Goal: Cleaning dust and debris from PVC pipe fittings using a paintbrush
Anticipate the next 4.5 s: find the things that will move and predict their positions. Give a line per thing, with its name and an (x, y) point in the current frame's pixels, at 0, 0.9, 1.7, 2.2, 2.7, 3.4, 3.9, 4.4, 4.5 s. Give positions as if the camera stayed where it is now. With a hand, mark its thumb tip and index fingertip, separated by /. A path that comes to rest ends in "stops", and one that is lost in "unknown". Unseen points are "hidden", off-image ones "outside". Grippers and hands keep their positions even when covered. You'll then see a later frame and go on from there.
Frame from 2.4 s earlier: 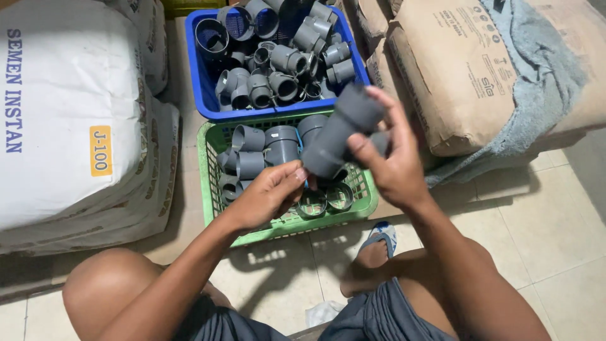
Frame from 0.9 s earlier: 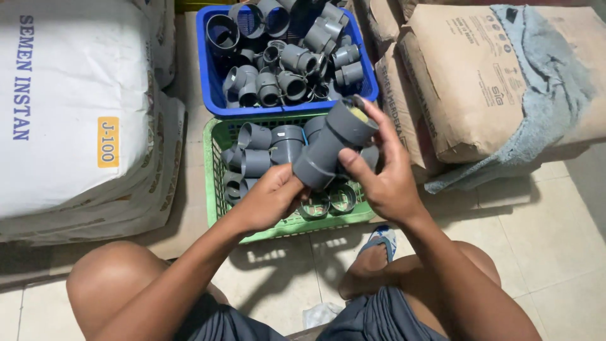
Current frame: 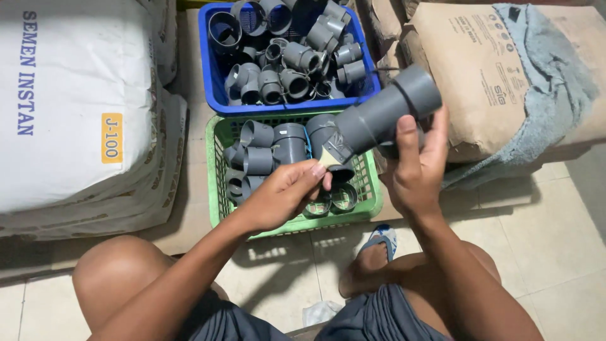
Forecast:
gray PVC tee fitting: (390, 112) (382, 120) (411, 104) (433, 105) (337, 159) (354, 147) (343, 143) (396, 143) (359, 148)
paintbrush with red-tipped cream handle: (327, 159) (329, 165) (335, 165) (320, 148) (312, 147) (311, 155) (308, 149) (316, 141) (318, 152)
left hand: (320, 166)/(321, 191) (324, 171)/(321, 197) (329, 173)/(328, 198) (313, 157)/(316, 182) (313, 173)/(321, 173) (306, 163)/(311, 147) (302, 160)/(306, 150) (301, 156)/(320, 149) (306, 160)/(326, 153)
right hand: (393, 124)/(411, 83) (387, 132)/(411, 83) (419, 110)/(426, 82) (465, 97)/(441, 82) (337, 171)/(352, 119) (344, 152)/(363, 108) (331, 154)/(347, 108) (382, 143)/(413, 93) (354, 155)/(378, 109)

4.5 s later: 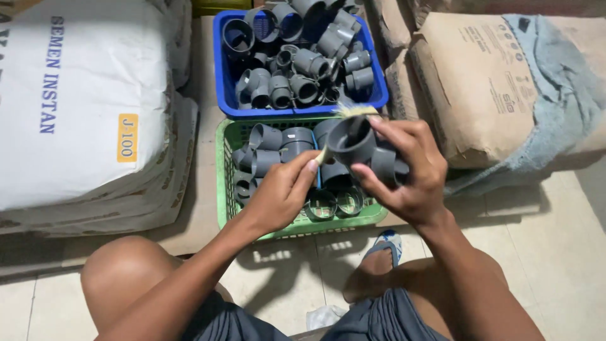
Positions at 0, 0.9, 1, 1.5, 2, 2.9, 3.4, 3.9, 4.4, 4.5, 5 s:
gray PVC tee fitting: (363, 152) (378, 145) (391, 134) (383, 134) (443, 102) (293, 178) (293, 190) (302, 187) (314, 206) (315, 208) (295, 174)
paintbrush with red-tipped cream handle: (322, 155) (316, 153) (314, 160) (326, 165) (307, 158) (320, 136) (338, 161) (345, 151) (331, 153) (335, 154) (412, 107)
left hand: (310, 163)/(330, 156) (300, 162)/(322, 165) (299, 166)/(319, 171) (308, 174)/(329, 162) (281, 158)/(306, 164) (271, 146)/(305, 149) (274, 162)/(321, 164) (281, 157)/(311, 168) (318, 192)/(325, 197) (321, 199)/(329, 201) (284, 152)/(304, 152)
right hand: (358, 159)/(382, 114) (366, 150)/(397, 102) (376, 135)/(405, 90) (380, 125)/(397, 89) (480, 94)/(461, 90) (372, 138)/(359, 107) (370, 133)/(353, 126) (337, 159)/(323, 129) (341, 170)/(322, 149) (348, 162)/(330, 142) (392, 112)/(410, 87)

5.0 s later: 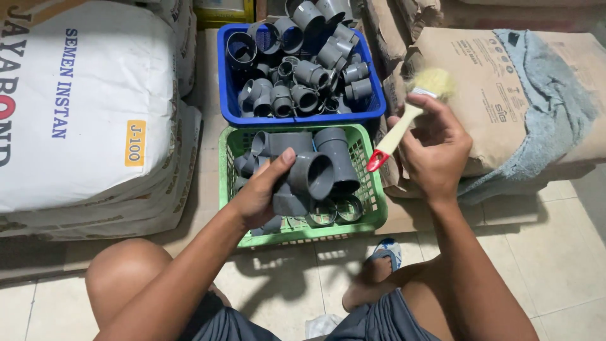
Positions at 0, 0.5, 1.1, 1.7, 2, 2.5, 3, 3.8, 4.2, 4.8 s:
gray PVC tee fitting: (299, 176) (282, 142) (293, 157) (299, 161) (287, 152) (280, 156) (276, 150) (293, 133) (289, 140) (293, 149)
paintbrush with red-tipped cream handle: (410, 114) (332, 189) (380, 171) (359, 170) (337, 169) (349, 152) (367, 156) (406, 179) (380, 145) (377, 157)
left hand: (289, 155)/(308, 156) (286, 135)/(287, 127) (274, 129)/(302, 133) (292, 142)/(309, 154) (281, 130)/(297, 140) (261, 121)/(304, 148) (230, 105)/(300, 144) (263, 95)/(313, 106) (260, 109)/(300, 125) (265, 112)/(308, 128)
right hand: (391, 119)/(408, 95) (321, 190)/(320, 161) (384, 154)/(373, 149) (367, 165)/(355, 154) (350, 181)/(338, 170) (372, 169)/(357, 154) (399, 176)/(369, 164) (436, 203)/(407, 181) (413, 154)/(384, 139) (403, 172)/(379, 151)

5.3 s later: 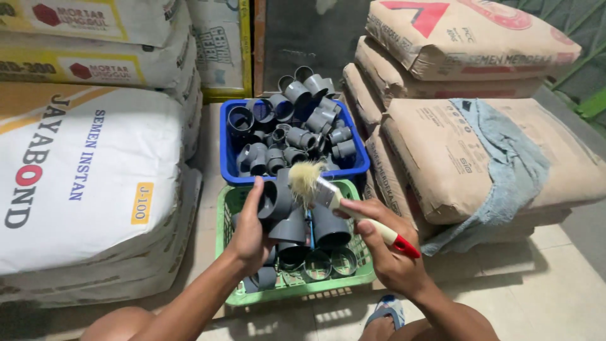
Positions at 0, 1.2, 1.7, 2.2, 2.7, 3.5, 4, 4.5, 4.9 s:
gray PVC tee fitting: (282, 206) (276, 201) (273, 203) (279, 197) (277, 189) (283, 194) (279, 204) stops
paintbrush with red-tipped cream handle: (343, 204) (344, 228) (336, 216) (347, 216) (329, 225) (366, 210) (341, 209) (341, 217) (338, 211)
left hand: (258, 180)/(294, 193) (251, 178)/(288, 183) (245, 172)/(281, 179) (256, 180)/(284, 167) (290, 201)/(250, 161) (270, 180)/(276, 169) (250, 174)/(292, 193) (247, 172)/(288, 188) (249, 174)/(284, 173)
right hand: (361, 222)/(342, 204) (361, 234)/(340, 226) (354, 239)/(337, 223) (359, 240)/(347, 219) (336, 248)/(325, 231) (390, 230)/(366, 212) (352, 236)/(335, 219) (361, 231)/(337, 219) (351, 232)/(334, 218)

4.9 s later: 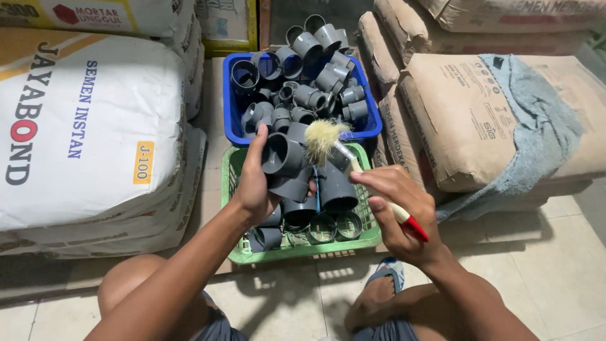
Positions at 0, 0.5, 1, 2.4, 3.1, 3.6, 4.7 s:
gray PVC tee fitting: (289, 161) (291, 160) (288, 162) (294, 155) (303, 160) (301, 165) (286, 165)
paintbrush with red-tipped cream handle: (360, 174) (362, 194) (357, 183) (336, 187) (345, 198) (414, 167) (363, 189)
left hand: (260, 127)/(298, 129) (261, 125)/(302, 142) (257, 124)/(296, 152) (310, 154)/(268, 113) (318, 170)/(277, 116) (286, 149)/(285, 123) (253, 127)/(295, 152)
right hand: (373, 198)/(353, 182) (391, 194)/(360, 187) (378, 204)/(354, 189) (354, 200)/(334, 191) (346, 205)/(349, 193) (431, 175)/(420, 165) (378, 199)/(362, 188)

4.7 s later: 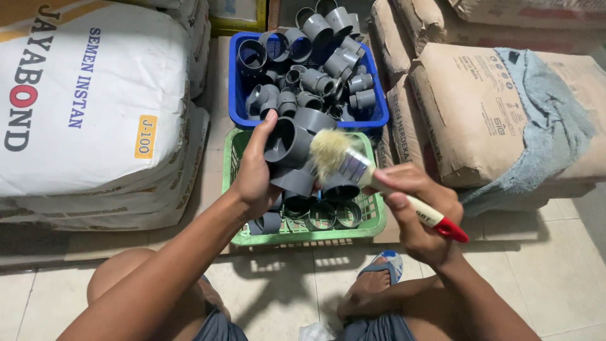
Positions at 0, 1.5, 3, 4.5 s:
gray PVC tee fitting: (297, 152) (315, 149) (300, 145) (291, 145)
paintbrush with red-tipped cream handle: (377, 180) (349, 180) (392, 139) (359, 176)
left hand: (266, 109)/(307, 138) (324, 147)/(308, 115) (290, 128)/(301, 120) (259, 108)/(303, 119)
right hand: (392, 192)/(376, 179) (350, 191)/(345, 179) (406, 142)/(400, 138) (379, 179)/(361, 181)

